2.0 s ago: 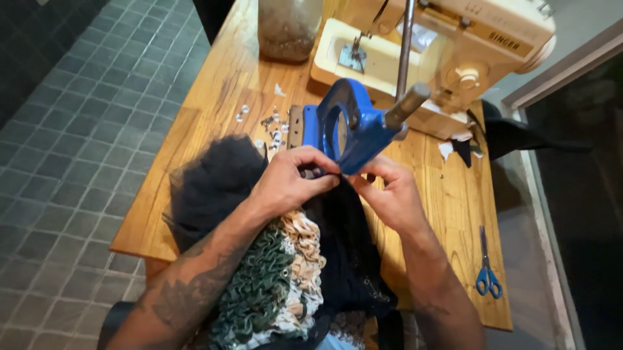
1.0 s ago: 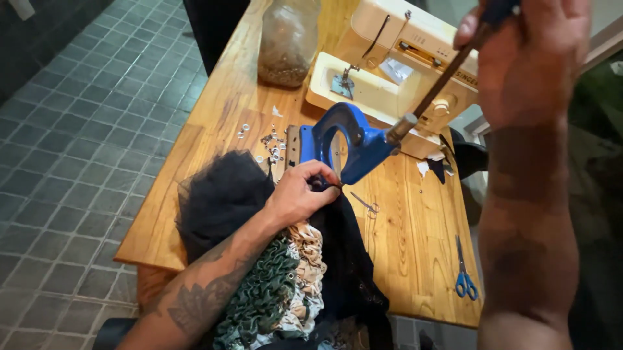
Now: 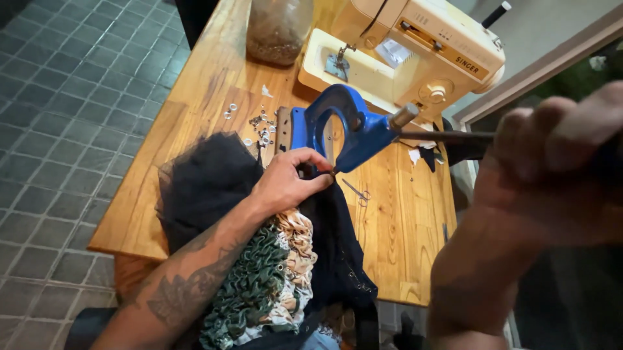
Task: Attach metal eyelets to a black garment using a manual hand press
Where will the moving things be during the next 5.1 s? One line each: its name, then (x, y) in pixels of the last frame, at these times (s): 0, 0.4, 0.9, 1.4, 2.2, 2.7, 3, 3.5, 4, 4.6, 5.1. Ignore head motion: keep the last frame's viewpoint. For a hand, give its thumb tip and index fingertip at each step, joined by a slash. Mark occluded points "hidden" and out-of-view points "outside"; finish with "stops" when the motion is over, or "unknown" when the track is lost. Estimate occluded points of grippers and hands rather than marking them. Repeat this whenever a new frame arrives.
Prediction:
black garment with ruffles and tulle: (274, 245) (274, 245) (274, 241) (276, 243) (274, 247) (280, 247) (284, 250) (292, 274) (307, 284) stops
metal lever of the blue hand press: (477, 139) (473, 151) (451, 180) (452, 180) (417, 62) (395, 74) (395, 74) hidden hidden hidden hidden
left hand: (332, 178)/(329, 171) (332, 184)/(330, 170) (331, 183)/(327, 172) (332, 183)/(328, 172) (327, 183)/(318, 174) (325, 188)/(317, 184) (310, 196)/(300, 192) (325, 236)/(316, 225) (322, 244)/(308, 239) (310, 227)/(299, 222) (300, 282)/(297, 245)
right hand: outside/(590, 165) outside/(573, 202) (600, 308)/(533, 275) (594, 306)/(532, 280) (448, 41)/(446, 14) (339, 179)/(343, 151) (339, 220)/(339, 178) (352, 251)/(353, 245) (403, 260)/(414, 225) (441, 247)/(440, 243) (486, 239)/(481, 249)

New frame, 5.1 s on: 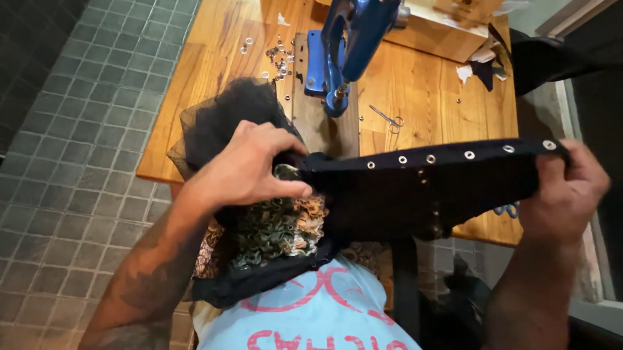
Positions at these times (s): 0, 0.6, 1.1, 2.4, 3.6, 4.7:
black garment with ruffles and tulle: (321, 199) (302, 209) (272, 155) (270, 176) (254, 182) (256, 187)
left hand: (308, 195)/(305, 161) (235, 159)/(233, 165) (181, 13)/(165, 17) (277, 276)/(280, 259) (267, 115)/(257, 115) (262, 91)/(254, 89)
right hand: (542, 148)/(536, 161) (565, 218)/(550, 199) (477, 243)/(477, 233) (394, 170)/(408, 143) (268, 227)/(266, 208) (296, 267)/(289, 225)

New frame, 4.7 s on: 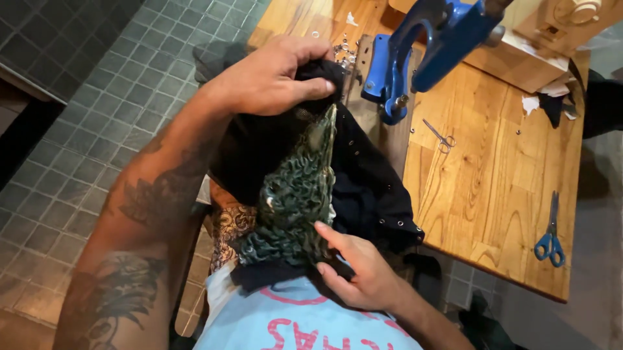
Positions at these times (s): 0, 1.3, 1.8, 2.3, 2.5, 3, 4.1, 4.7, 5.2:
black garment with ruffles and tulle: (302, 180) (312, 175) (312, 179) (321, 176) (322, 175) (324, 168) (317, 160) (309, 162) (313, 158)
left hand: (329, 88)/(322, 84) (318, 80)/(309, 74) (317, 106)/(311, 100) (334, 136)/(327, 130) (331, 133)/(324, 125) (345, 113)/(344, 95) (346, 49)/(345, 45) (402, 96)/(400, 94) (401, 97)/(403, 94)
right hand: (321, 267)/(323, 224) (420, 184)/(419, 184) (434, 179)/(433, 177) (366, 157)/(370, 133) (363, 161)/(369, 153) (384, 148)/(395, 146) (384, 135)/(399, 135) (384, 135)/(395, 135) (383, 135)/(394, 136)

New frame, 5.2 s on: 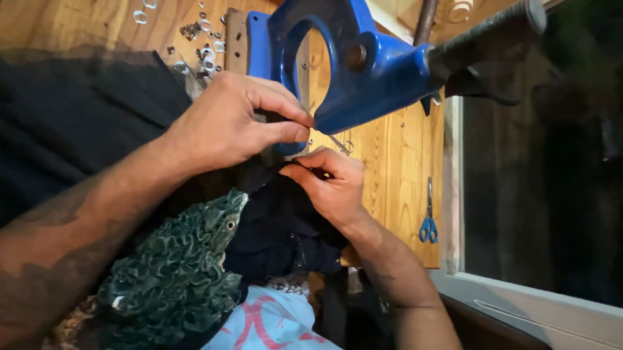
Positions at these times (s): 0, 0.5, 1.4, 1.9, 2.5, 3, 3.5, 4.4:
black garment with ruffles and tulle: (195, 214) (186, 221) (139, 196) (184, 224) (191, 213) (193, 210) (185, 210) (180, 210)
left hand: (308, 135)/(309, 129) (305, 137)/(311, 127) (258, 203)/(257, 193) (293, 159)/(290, 155) (304, 131)/(301, 139) (303, 126)/(296, 135) (301, 130)/(293, 132) (300, 130)/(286, 134)
right hand: (285, 166)/(299, 167) (288, 166)/(301, 168) (302, 174)/(320, 175) (308, 145)/(329, 152) (309, 133)/(324, 135) (311, 132)/(313, 122) (305, 133)/(315, 122) (336, 157)/(341, 141)

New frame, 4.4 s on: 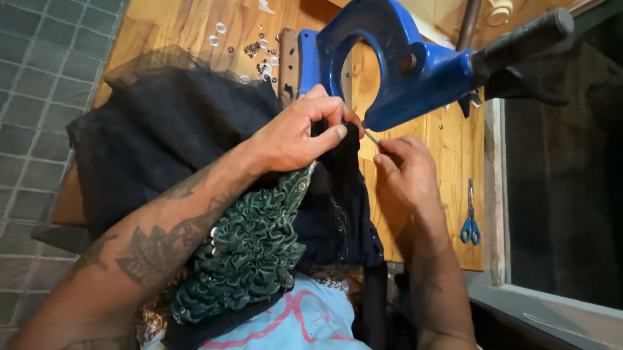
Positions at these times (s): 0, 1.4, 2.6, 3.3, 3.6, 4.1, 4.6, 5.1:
black garment with ruffles and tulle: (248, 199) (244, 198) (239, 201) (237, 203) (237, 205) (239, 203) stops
small silver scissors: (377, 143) (384, 187) (382, 164) (383, 151) (385, 149) (386, 147) (378, 158) (367, 160)
right hand: (375, 158)/(379, 144) (382, 189)/(378, 163) (389, 187)/(375, 166) (394, 165)/(371, 151) (399, 156)/(372, 152) (398, 154)/(371, 151) (384, 164)/(365, 152) (361, 181)/(358, 152)

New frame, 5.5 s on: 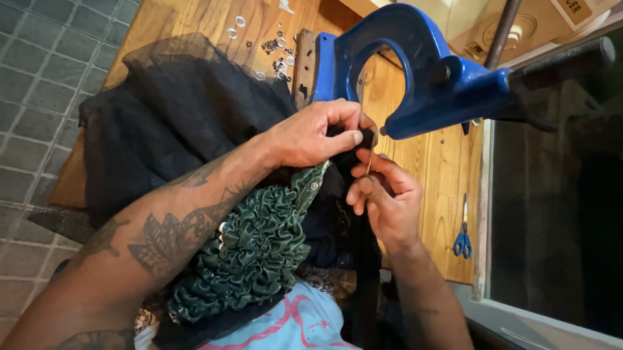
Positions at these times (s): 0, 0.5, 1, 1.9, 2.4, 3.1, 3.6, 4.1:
black garment with ruffles and tulle: (248, 199) (250, 198) (252, 198) (250, 200) (256, 213) (262, 205) (259, 193) (278, 190)
metal lever of the blue hand press: (502, 32) (502, 32) (502, 32) (502, 32) (553, 53) outside outside outside
small silver scissors: (369, 166) (387, 157) (381, 159) (388, 166) (391, 170) stops
left hand: (363, 139)/(354, 142) (364, 140)/(352, 143) (365, 143)/(351, 145) (366, 144)/(354, 146) (359, 141)/(340, 145) (361, 127)/(340, 132) (359, 123)/(342, 128) (358, 128)/(341, 133)
right hand: (363, 182)/(364, 155) (387, 172)/(383, 158) (387, 180)/(388, 163) (366, 158)/(366, 156) unknown

